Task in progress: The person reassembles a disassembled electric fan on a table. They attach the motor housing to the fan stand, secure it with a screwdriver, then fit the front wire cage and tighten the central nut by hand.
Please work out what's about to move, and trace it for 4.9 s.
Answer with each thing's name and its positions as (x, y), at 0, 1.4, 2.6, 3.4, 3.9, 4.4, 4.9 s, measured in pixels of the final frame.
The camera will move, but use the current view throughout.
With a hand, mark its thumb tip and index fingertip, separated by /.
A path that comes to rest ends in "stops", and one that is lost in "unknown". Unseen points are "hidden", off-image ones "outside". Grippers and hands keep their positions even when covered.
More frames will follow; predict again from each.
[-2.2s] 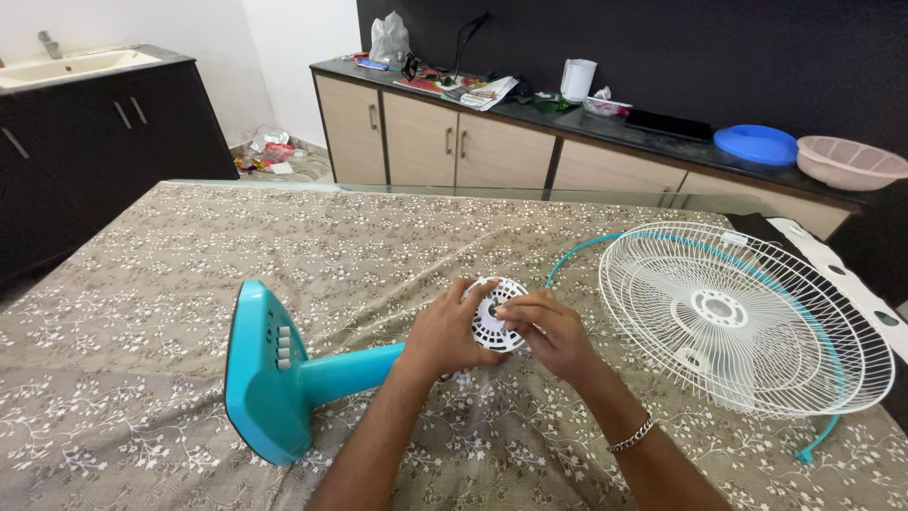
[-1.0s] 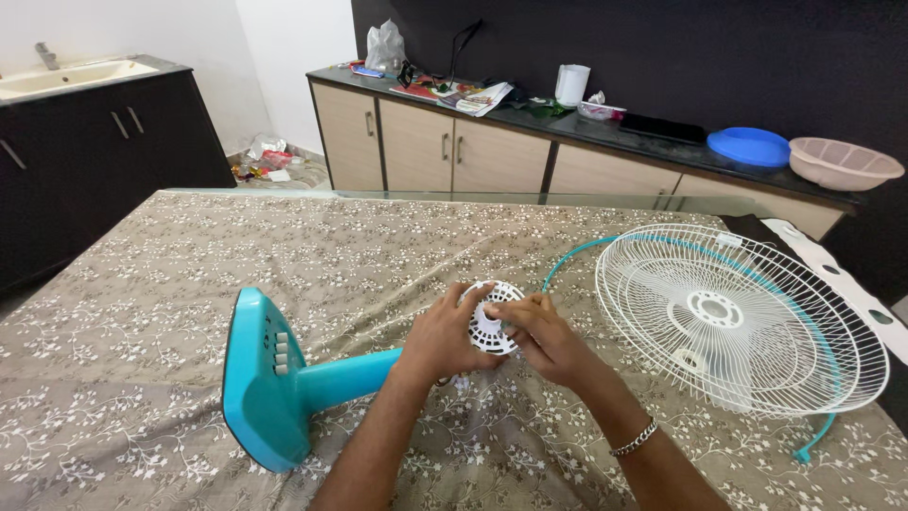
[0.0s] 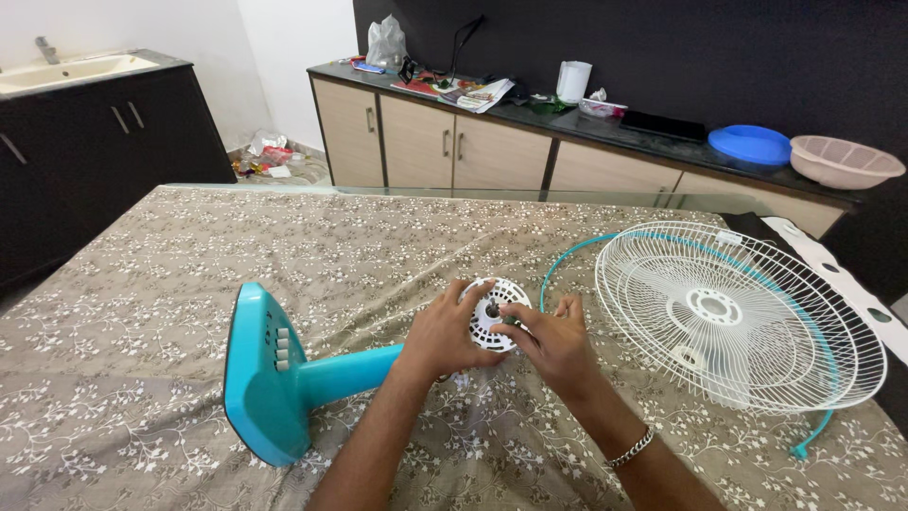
teal fan stand with white motor: (365, 369) (363, 372) (376, 357) (382, 365) (375, 367) (386, 329) (384, 323)
green-handled screwdriver: (511, 319) (606, 360) (619, 369) stops
left hand: (502, 359)/(488, 280) (498, 368)/(492, 288) (487, 394)/(502, 342) (439, 434)/(424, 401) (334, 446)/(232, 423) (315, 398)/(265, 356) (321, 378)/(258, 359)
right hand: (501, 336)/(504, 313) (595, 358)/(597, 346) (569, 378)/(577, 369) (558, 376)/(569, 366) (509, 389)/(498, 404) (501, 386)/(500, 395) (489, 371)/(484, 381)

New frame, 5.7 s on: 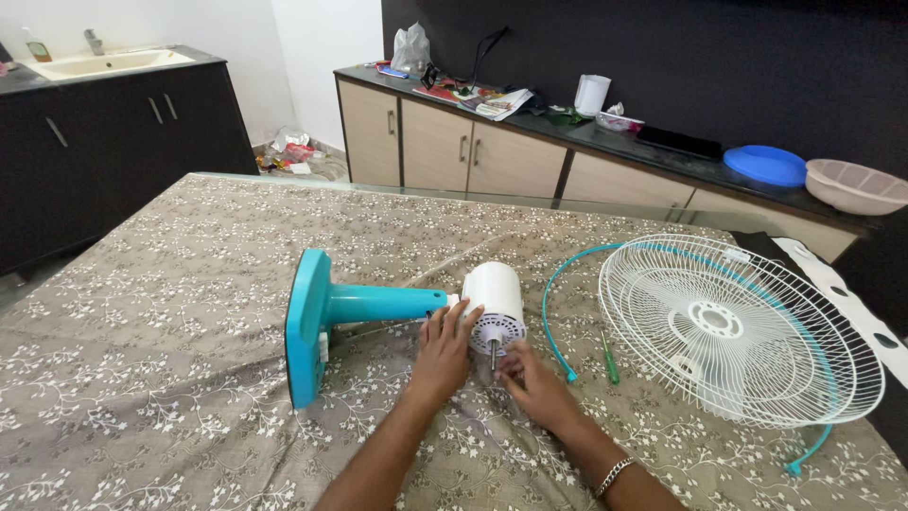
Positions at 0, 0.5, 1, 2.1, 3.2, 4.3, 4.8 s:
teal fan stand with white motor: (394, 302) (397, 306) (399, 301) (385, 327) (390, 337) (387, 332) (382, 329)
white wire fan cage with slotted hub: (715, 319) (715, 319) (715, 319) (715, 319) (715, 319) (593, 250) (508, 295)
left hand: (455, 350)/(477, 307) (474, 343)/(509, 324) (480, 325)/(509, 310) (479, 349)/(479, 298) (483, 353)/(483, 314) (488, 340)/(488, 303) (461, 296)/(468, 284)
right hand: (501, 377)/(505, 354) (502, 378)/(492, 358) (505, 357)/(499, 340) (511, 347)/(499, 329) (647, 358)/(658, 340) (624, 408)/(614, 409) (571, 480)/(554, 475)

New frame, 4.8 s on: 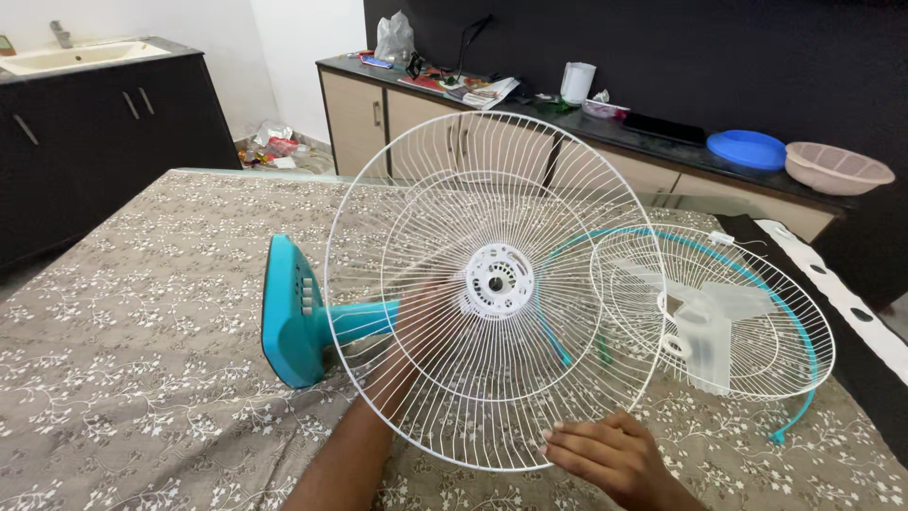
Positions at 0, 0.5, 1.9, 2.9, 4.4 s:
left hand: (453, 282)/(458, 270) (453, 283)/(456, 270) (446, 292)/(446, 272) (367, 274)/(363, 242) (371, 247)/(367, 236)
right hand: (566, 453)/(549, 449) (560, 440)/(547, 435) (508, 294)/(501, 280) (500, 282)/(498, 271) (499, 282)/(492, 272)

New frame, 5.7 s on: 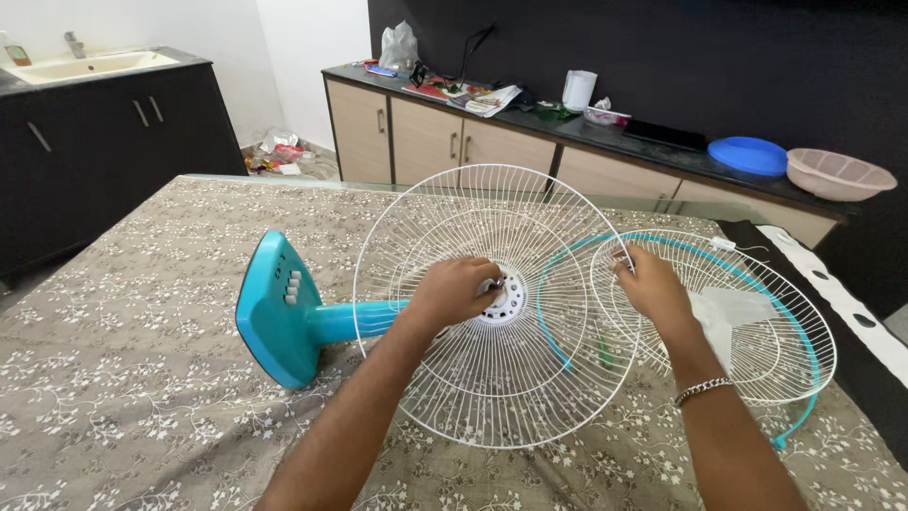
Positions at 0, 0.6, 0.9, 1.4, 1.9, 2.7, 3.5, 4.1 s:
white plastic lock nut: (677, 350) (677, 350) (677, 350) (677, 350) (679, 353) (677, 310) (533, 267) (499, 293)
left hand: (499, 295)/(498, 279) (506, 289)/(510, 281) (505, 305)/(511, 284) (505, 304)/(506, 288) (504, 306)/(507, 285) (501, 313)/(505, 289) (494, 314)/(504, 274) (497, 313)/(505, 258)
right hand: (614, 264)/(620, 262) (603, 237)/(602, 231) (600, 238)/(602, 232) (658, 243)/(635, 254) (668, 348)/(678, 328) (687, 300)/(678, 305) (525, 289)/(529, 245) (503, 294)/(500, 280)

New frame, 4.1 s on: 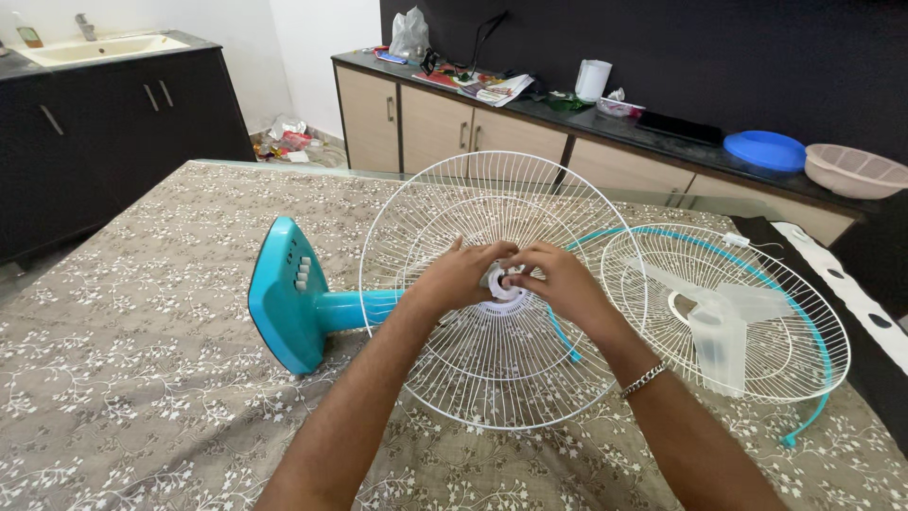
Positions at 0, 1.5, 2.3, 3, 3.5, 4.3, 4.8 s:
left hand: (502, 304)/(512, 249) (504, 309)/(504, 252) (497, 305)/(510, 253) (496, 298)/(507, 250) (491, 320)/(509, 248) (489, 320)/(505, 221) (491, 320)/(505, 222)
right hand: (509, 284)/(506, 270) (505, 277)/(506, 269) (505, 278)/(506, 271) (569, 264)/(594, 232) (592, 277)/(601, 250) (498, 303)/(510, 268) (504, 305)/(499, 266)

